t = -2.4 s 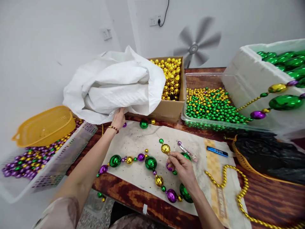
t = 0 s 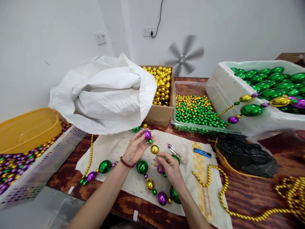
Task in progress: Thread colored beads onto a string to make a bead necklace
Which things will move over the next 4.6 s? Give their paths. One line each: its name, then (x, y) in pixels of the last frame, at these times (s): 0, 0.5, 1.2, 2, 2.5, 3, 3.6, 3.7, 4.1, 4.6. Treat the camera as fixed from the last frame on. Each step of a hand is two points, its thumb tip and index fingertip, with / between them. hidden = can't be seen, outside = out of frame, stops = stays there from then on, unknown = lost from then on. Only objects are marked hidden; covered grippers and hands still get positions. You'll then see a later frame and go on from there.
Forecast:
medium gold bead: (154, 149) (159, 150) (159, 149) (156, 153) (156, 153) (154, 150) (154, 153) (162, 153) (153, 142) (158, 143)
small green bead: (150, 141) (156, 143) (154, 142) (151, 147) (150, 148) (149, 146) (150, 153) (158, 155) hidden hidden
medium purple bead: (148, 135) (153, 137) (150, 136) (145, 143) (145, 143) (144, 141) (147, 150) (152, 154) stops
small gold bead: hidden hidden hidden (135, 133) (136, 133) (139, 136) (147, 148) (146, 153) stops
long beading needle: (152, 144) (154, 140) (153, 140) (148, 145) (148, 145) (147, 143) (142, 138) (143, 138) (146, 138) (139, 138)
left hand: (147, 135)/(148, 130) (146, 133)/(150, 130) (140, 155)/(141, 153) (135, 132)/(137, 131) (135, 132)/(138, 131) (139, 134)/(140, 133) (137, 128)/(137, 130) (138, 126)/(138, 129) (141, 122)/(141, 125) (134, 124)/(133, 125)
right hand: (157, 156)/(156, 157) (160, 155)/(160, 157) (161, 154)/(161, 156) (159, 157)/(159, 161) (159, 157)/(159, 162) (157, 155)/(157, 157) (160, 152)/(157, 154) (162, 149)/(158, 151) (154, 145)/(152, 145) (151, 150)/(147, 150)

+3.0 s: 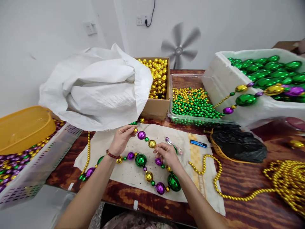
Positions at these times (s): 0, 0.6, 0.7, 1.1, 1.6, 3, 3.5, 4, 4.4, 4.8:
partly strung multicolor bead necklace: (141, 160) (140, 161) (140, 161) (140, 162) (140, 161) (134, 165) (137, 162) (116, 184) (128, 169) (136, 161)
medium gold bead: (152, 144) (152, 146) (159, 146) (151, 135) (156, 136) (155, 145) stops
small green bead: (146, 139) (148, 147) (156, 148) hidden hidden (146, 147) stops
medium purple bead: (142, 135) (145, 144) (150, 148) (152, 149) (151, 150) hidden (142, 145) stops
small gold bead: (136, 130) (145, 142) (144, 147) (144, 147) (144, 147) hidden hidden (137, 143) stops
long beading needle: (144, 137) (138, 132) (139, 131) (142, 131) (136, 132) hidden hidden hidden hidden (119, 147)
left hand: (136, 128)/(137, 127) (133, 122)/(134, 124) (134, 120)/(134, 123) (137, 116)/(136, 119) (129, 118)/(129, 120) (137, 151)/(140, 148) (149, 174)/(153, 174) (132, 158)/(133, 159) (120, 155)/(121, 156) (121, 147)/(126, 145)
right hand: (155, 148)/(155, 150) (158, 145)/(155, 147) (159, 142)/(156, 144) (152, 138)/(150, 139) (148, 143)/(145, 144) unknown

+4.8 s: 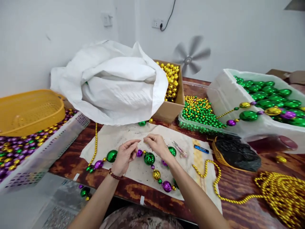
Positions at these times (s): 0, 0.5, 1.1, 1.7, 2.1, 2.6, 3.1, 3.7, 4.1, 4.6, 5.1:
long beading needle: (136, 142) (141, 147) (145, 149) (145, 147) (143, 156) (142, 143) (142, 143) (144, 146) stops
left hand: (140, 143)/(141, 142) (145, 143)/(145, 144) (152, 149)/(150, 151) (150, 145)/(152, 144) (145, 151)/(147, 148) (139, 143)/(140, 142) (144, 147)/(145, 142) (146, 150)/(148, 145) (146, 150)/(148, 145) (145, 150)/(148, 146) (146, 151)/(149, 148)
right hand: (145, 138)/(144, 144) (145, 151)/(142, 152) (149, 145)/(147, 147) (148, 146)/(147, 149) (155, 140)/(154, 143) (154, 141)/(153, 143) (150, 141)/(148, 145) (150, 147)/(150, 152) stops

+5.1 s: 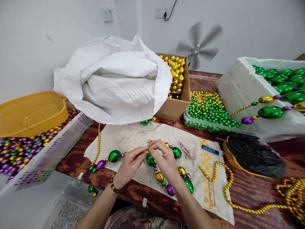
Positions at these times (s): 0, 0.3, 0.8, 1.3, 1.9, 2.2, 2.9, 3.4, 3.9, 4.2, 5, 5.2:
right hand: (151, 148)/(151, 155) (151, 148)/(150, 154) (151, 151)/(150, 156) (150, 152)/(151, 158) (150, 152)/(151, 158) (150, 153)/(152, 159) (150, 153)/(152, 159) (151, 153)/(151, 157) (153, 147)/(152, 152) (155, 144)/(155, 148) (163, 134)/(161, 139) (160, 135)/(158, 138)

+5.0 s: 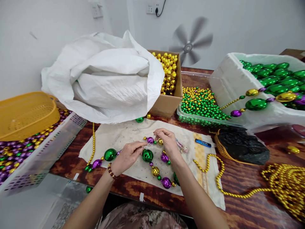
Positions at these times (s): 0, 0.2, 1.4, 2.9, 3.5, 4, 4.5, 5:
partly strung multicolor bead necklace: (147, 155) (147, 155) (155, 158) (169, 163) (159, 161) (157, 161) (154, 157) (154, 156)
long beading needle: (145, 144) (145, 144) (170, 136) (195, 138) (178, 137) (171, 138) (159, 138) (159, 141)
pink thread snips: (181, 146) (181, 146) (181, 142) (203, 156) (191, 141) stops
left hand: (143, 148)/(149, 145) (143, 148)/(149, 145) (175, 135)/(168, 138) (203, 139)/(194, 140) (182, 141)/(176, 142) (174, 138)/(170, 138) (163, 140)/(161, 140) (161, 145)/(162, 140)
right hand: (156, 130)/(155, 135) (154, 131)/(152, 135) (179, 137)/(176, 139) (202, 152)/(191, 150) (191, 145)/(189, 142) (172, 140)/(168, 139) (166, 139)/(164, 143) (164, 141)/(163, 148)

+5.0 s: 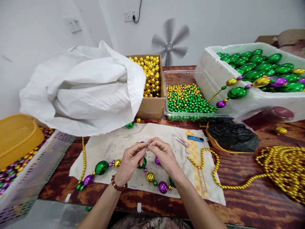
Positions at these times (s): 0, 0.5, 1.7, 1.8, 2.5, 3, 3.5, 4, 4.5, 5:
long beading needle: (145, 146) (145, 147) (147, 146) (147, 146) (144, 144) (129, 128) (125, 137) (146, 126) (146, 126) (135, 142)
large green bead: (130, 125) (130, 125) (130, 125) (130, 125) (130, 125) (130, 125) (130, 125) (130, 125) (130, 129) (117, 137)
left hand: (147, 150)/(149, 145) (147, 151)/(149, 145) (145, 150)/(153, 147) (144, 150)/(153, 147) (140, 148)/(147, 144) (130, 135)/(133, 129) (124, 141)/(127, 138) (125, 133)/(125, 126) (131, 131)/(130, 125) (114, 136)/(115, 135)
right hand: (149, 146)/(150, 153) (150, 147)/(150, 153) (150, 145)/(149, 151) (152, 142)/(150, 152) (161, 136)/(159, 142) (179, 133)/(179, 139) (130, 138)/(125, 140) (151, 139)/(152, 140) (150, 139)/(150, 141) (138, 146)/(137, 149)

